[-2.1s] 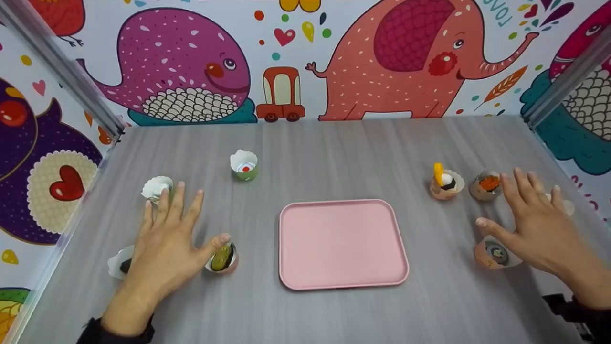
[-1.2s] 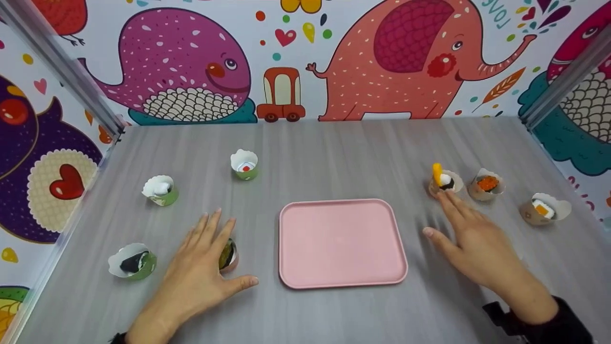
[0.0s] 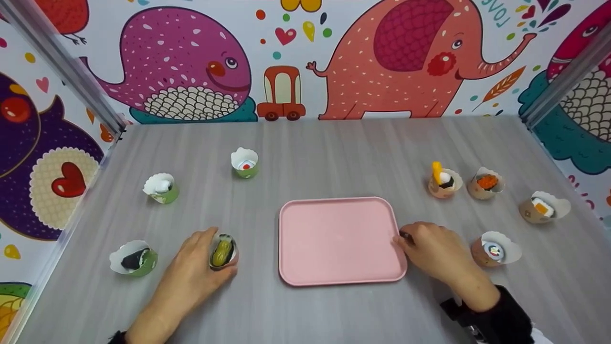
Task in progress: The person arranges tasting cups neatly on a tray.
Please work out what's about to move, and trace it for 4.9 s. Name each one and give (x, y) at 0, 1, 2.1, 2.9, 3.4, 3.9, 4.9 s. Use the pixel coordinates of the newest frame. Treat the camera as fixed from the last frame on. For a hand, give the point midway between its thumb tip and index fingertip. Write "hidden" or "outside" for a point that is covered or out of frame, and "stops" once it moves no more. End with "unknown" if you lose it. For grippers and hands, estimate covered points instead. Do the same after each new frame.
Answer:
pink paper cup with yellow-green sushi: (223, 253) (228, 249) (269, 211) (294, 206) stops
left hand: (224, 253) (231, 250) (274, 212) (299, 210) (300, 213) (301, 213) (267, 231)

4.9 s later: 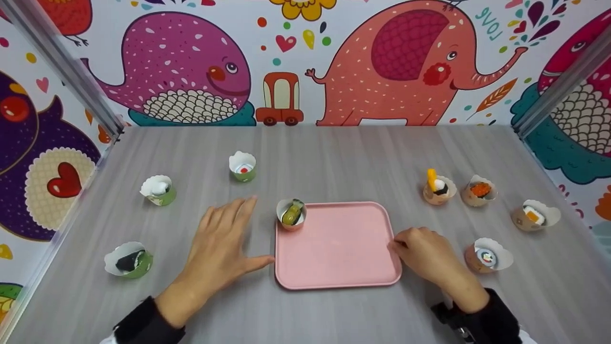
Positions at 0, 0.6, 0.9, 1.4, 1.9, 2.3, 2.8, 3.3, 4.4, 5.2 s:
green paper cup with black triangular sushi: (129, 260) (129, 260) (129, 260) (129, 260) (134, 256) (137, 255) (143, 242) (183, 220) (267, 189) (308, 190)
left hand: (264, 234) (208, 238) (172, 242) (144, 249) (138, 260) (138, 256) (146, 243) (188, 218) (272, 188) (313, 192)

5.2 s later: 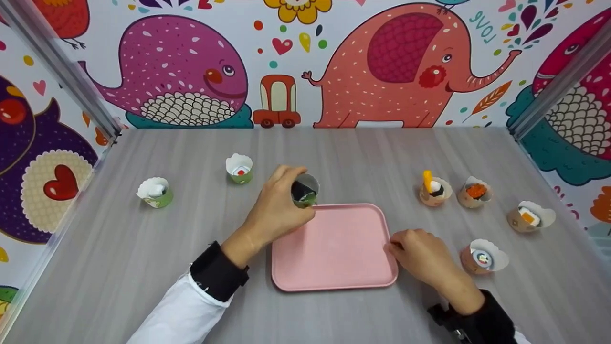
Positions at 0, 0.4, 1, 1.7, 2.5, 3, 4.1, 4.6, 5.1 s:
green paper cup with black triangular sushi: (304, 191) (315, 198) (319, 210) (318, 214) stops
left hand: (309, 193) (320, 202) (324, 215) (323, 220) (318, 215) (291, 194) (249, 164) (242, 172) (249, 173)

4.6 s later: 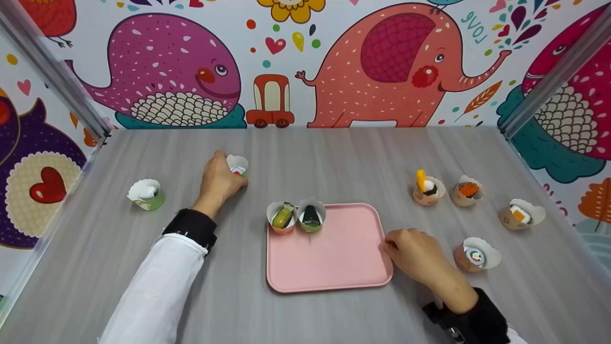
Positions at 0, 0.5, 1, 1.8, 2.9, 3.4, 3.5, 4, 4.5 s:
green paper cup with red-centered sushi roll: (237, 168) (243, 167) (258, 166) (301, 179) (345, 199) (344, 210) (343, 211) stops
left hand: (235, 173) (243, 174) (261, 171) (304, 183) (346, 204) (347, 213) (346, 215) (341, 221) (343, 211)

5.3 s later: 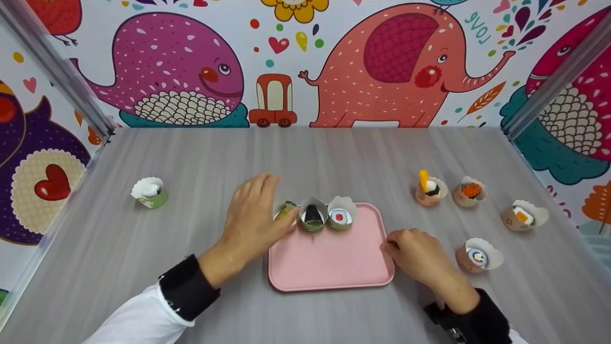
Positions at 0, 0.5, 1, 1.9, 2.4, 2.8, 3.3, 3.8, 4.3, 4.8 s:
green paper cup with white sushi: (150, 193) (150, 193) (150, 193) (150, 193) (152, 190) (156, 188) (176, 180) (204, 172) (236, 168) (272, 166)
left hand: (289, 197) (249, 200) (202, 187) (165, 185) (156, 190) (157, 192) (181, 183) (214, 176) (243, 170) (280, 168)

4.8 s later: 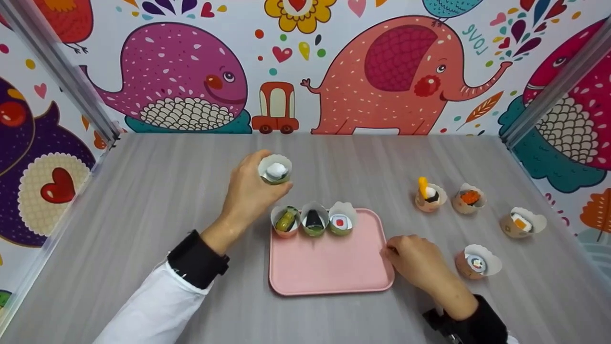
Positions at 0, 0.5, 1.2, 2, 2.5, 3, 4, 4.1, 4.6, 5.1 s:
green paper cup with white sushi: (275, 171) (307, 179) (347, 193) (379, 210) (376, 219) (372, 220) stops
left hand: (283, 173) (314, 183) (353, 198) (381, 217) (376, 226) (372, 224) (362, 215) (358, 216) (316, 231) (273, 243)

